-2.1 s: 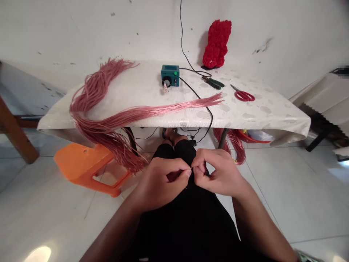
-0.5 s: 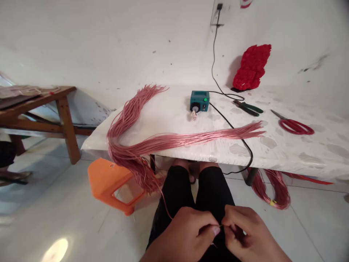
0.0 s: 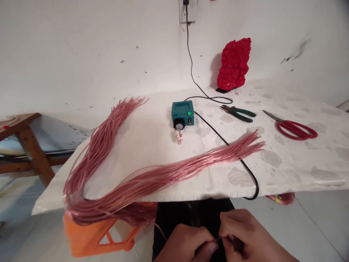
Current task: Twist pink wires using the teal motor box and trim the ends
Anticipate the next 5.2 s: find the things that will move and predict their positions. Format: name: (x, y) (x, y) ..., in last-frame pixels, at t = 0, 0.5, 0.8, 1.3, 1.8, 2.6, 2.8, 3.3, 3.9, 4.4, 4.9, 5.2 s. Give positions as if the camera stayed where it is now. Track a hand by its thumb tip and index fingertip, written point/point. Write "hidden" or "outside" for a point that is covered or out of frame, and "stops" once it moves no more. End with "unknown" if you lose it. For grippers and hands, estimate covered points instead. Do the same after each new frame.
single pink wire: (162, 233) (161, 173) (164, 186) (169, 200) (169, 197) (175, 198) (175, 197) (175, 194) (176, 190) stops
left hand: (212, 247)/(216, 257) (172, 143)/(174, 152) (174, 150)/(178, 156) (179, 156)/(182, 160) (180, 153)/(182, 159) (179, 149)/(181, 153) (177, 148)/(180, 151) (178, 145)/(182, 149) stops
right hand: (233, 237)/(231, 246) (192, 123)/(187, 123) (183, 138)/(174, 135) (185, 134)/(174, 131) (183, 132)/(174, 130) (183, 132)/(177, 131) (183, 132)/(176, 130) (182, 132)/(174, 128) (182, 135)/(173, 130) (194, 121)/(186, 114) (196, 120)/(188, 115) (197, 120)/(188, 115)

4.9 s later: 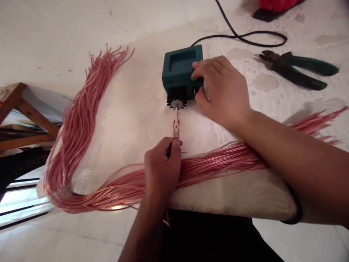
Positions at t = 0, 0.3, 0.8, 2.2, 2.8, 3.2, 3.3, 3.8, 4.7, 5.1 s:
single pink wire: (167, 218) (167, 217) (169, 219) hidden outside outside outside outside outside outside

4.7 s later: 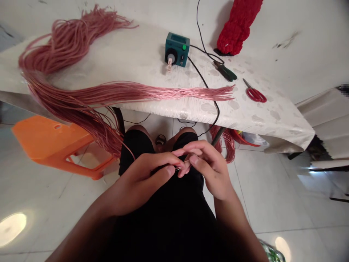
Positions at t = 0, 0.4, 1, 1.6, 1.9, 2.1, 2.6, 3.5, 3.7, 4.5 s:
single pink wire: (130, 151) (130, 151) (131, 153) (129, 156) (130, 155) (131, 153) (129, 154) (125, 153) (125, 154) (122, 136)
left hand: (174, 166)/(185, 173) (175, 166)/(184, 174) (177, 164)/(183, 173) (177, 161)/(181, 174) (177, 164)/(181, 175) (176, 167)/(184, 174) (174, 162)/(179, 171) (172, 159)/(178, 171) (172, 160)/(178, 171) (162, 138)/(165, 150)
right hand: (190, 158)/(186, 150) (191, 157)/(186, 150) (189, 158)/(183, 152) (187, 159)/(180, 155) (188, 159)/(181, 156) (187, 159)/(180, 156) (190, 155)/(184, 160) (203, 148)/(195, 154) (203, 150)/(194, 158) (184, 132)/(180, 144)

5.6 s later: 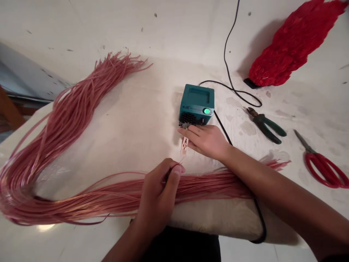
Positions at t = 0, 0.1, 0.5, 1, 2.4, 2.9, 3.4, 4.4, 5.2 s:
single pink wire: (181, 161) (180, 161) (169, 229) (171, 231) hidden hidden hidden hidden hidden
left hand: (177, 166)/(183, 177) (177, 166)/(183, 175) (183, 167)/(191, 173) (183, 168)/(190, 170) (114, 248)/(108, 260) (109, 259)/(113, 253) (181, 245)/(195, 230) unknown
right hand: (185, 137)/(178, 129) (184, 138)/(178, 128) (186, 139)/(178, 128) (186, 140)/(179, 128) (189, 139)/(178, 131) (192, 135)/(189, 131) (193, 133)/(193, 135) (189, 131)/(191, 134) outside

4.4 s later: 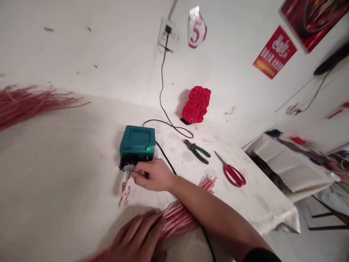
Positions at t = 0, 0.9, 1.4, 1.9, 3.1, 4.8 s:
right hand: (133, 175)/(136, 177) outside unknown

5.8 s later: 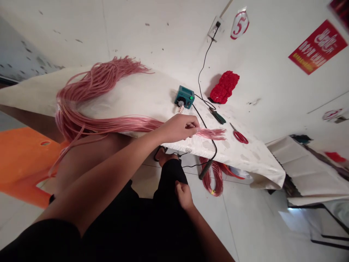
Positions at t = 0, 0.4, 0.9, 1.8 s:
single pink wire: (194, 129) (135, 136) (136, 144) (149, 179)
left hand: (197, 130)/(197, 133) (203, 148)/(201, 151) (188, 178)/(183, 179) (211, 171)/(208, 181)
right hand: (176, 180)/(178, 192) (180, 180)/(179, 178) unknown

